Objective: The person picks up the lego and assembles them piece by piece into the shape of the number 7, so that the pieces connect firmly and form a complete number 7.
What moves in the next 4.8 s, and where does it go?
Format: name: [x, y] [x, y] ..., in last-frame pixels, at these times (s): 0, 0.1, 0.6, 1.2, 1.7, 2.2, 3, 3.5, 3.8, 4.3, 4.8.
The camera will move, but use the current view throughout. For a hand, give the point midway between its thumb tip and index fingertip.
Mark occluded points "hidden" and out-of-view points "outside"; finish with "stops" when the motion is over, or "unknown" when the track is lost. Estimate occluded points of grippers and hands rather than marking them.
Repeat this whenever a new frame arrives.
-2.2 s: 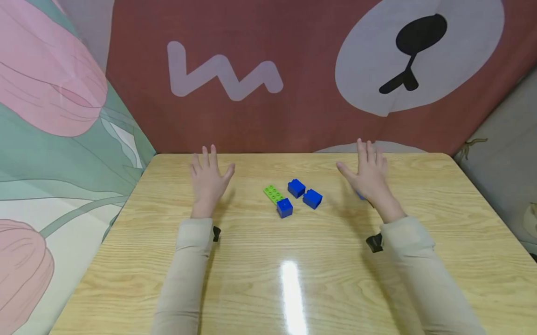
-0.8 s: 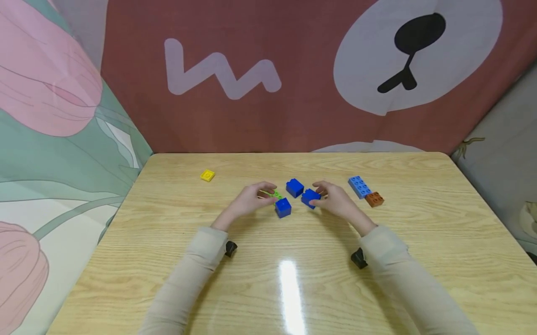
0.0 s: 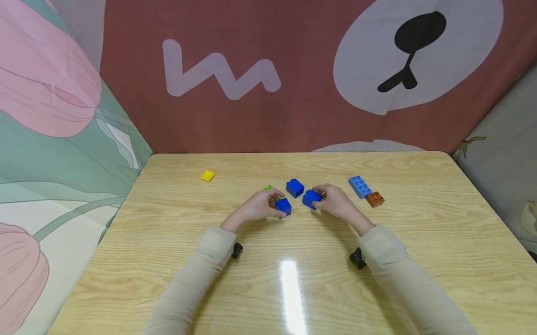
dark blue square brick: [284, 207] [284, 206] [282, 205] [279, 197] [280, 193] [286, 192] [295, 194] stops
dark blue square brick: [311, 198] [311, 198] [309, 199] [301, 203] [295, 205] stops
left hand: [288, 207] [288, 207] [286, 206] [280, 196] [282, 193] [287, 192] [296, 193] stops
right hand: [315, 197] [315, 197] [314, 199] [307, 203] [301, 206] [300, 203] [300, 195] stops

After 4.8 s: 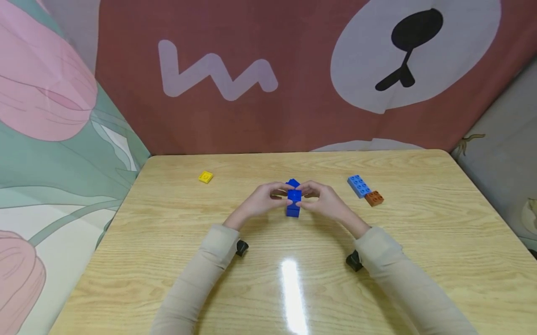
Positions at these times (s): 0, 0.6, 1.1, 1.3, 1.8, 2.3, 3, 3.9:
dark blue square brick: [293, 184] [293, 184] [293, 184] [293, 184] [293, 184] [294, 187] [295, 190] [304, 188]
right hand: [298, 197] [299, 198] [298, 198] [298, 193] [306, 179] [299, 182] [299, 191] [307, 186]

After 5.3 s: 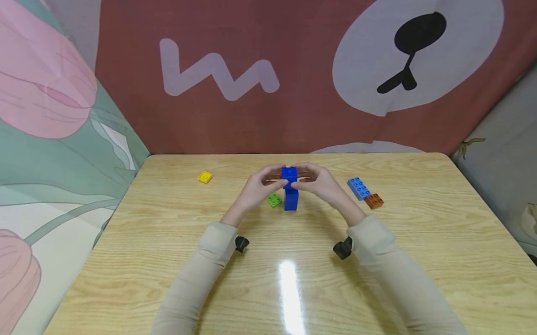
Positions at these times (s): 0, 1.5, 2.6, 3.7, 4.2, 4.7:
left hand: [289, 174] [293, 178] [293, 181] [271, 180] [268, 190] [271, 198]

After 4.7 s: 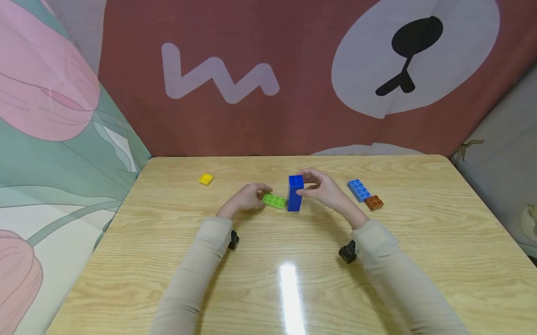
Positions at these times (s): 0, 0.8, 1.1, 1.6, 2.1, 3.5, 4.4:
lime green flat plate: [274, 201] [267, 182] [269, 173] [280, 173] [287, 174] [289, 178] [289, 180]
left hand: [271, 199] [265, 184] [266, 177] [276, 176] [283, 176] [287, 179] [292, 182]
right hand: [299, 183] [299, 182] [298, 175] [296, 171] [298, 171] [298, 175] [298, 177]

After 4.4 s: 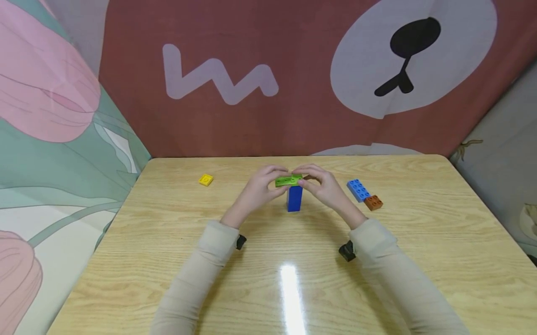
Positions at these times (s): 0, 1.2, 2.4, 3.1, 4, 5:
left hand: [292, 182] [296, 186] [251, 156] [210, 167] [206, 178] [208, 179]

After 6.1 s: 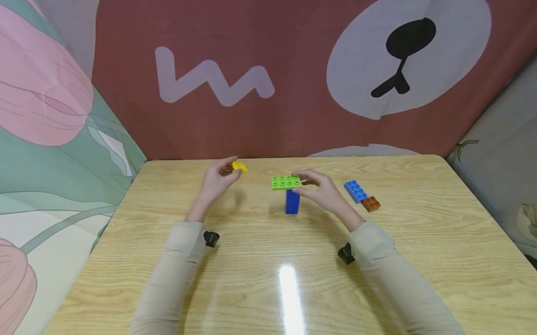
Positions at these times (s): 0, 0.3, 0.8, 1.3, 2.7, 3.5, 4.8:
small yellow lego piece: [240, 167] [245, 166] [247, 169] [258, 178] [266, 182] stops
left hand: [241, 164] [245, 166] [252, 170] [264, 178] [273, 183] stops
right hand: [295, 181] [294, 180] [294, 181] [295, 178] [310, 171] [354, 173] [356, 185]

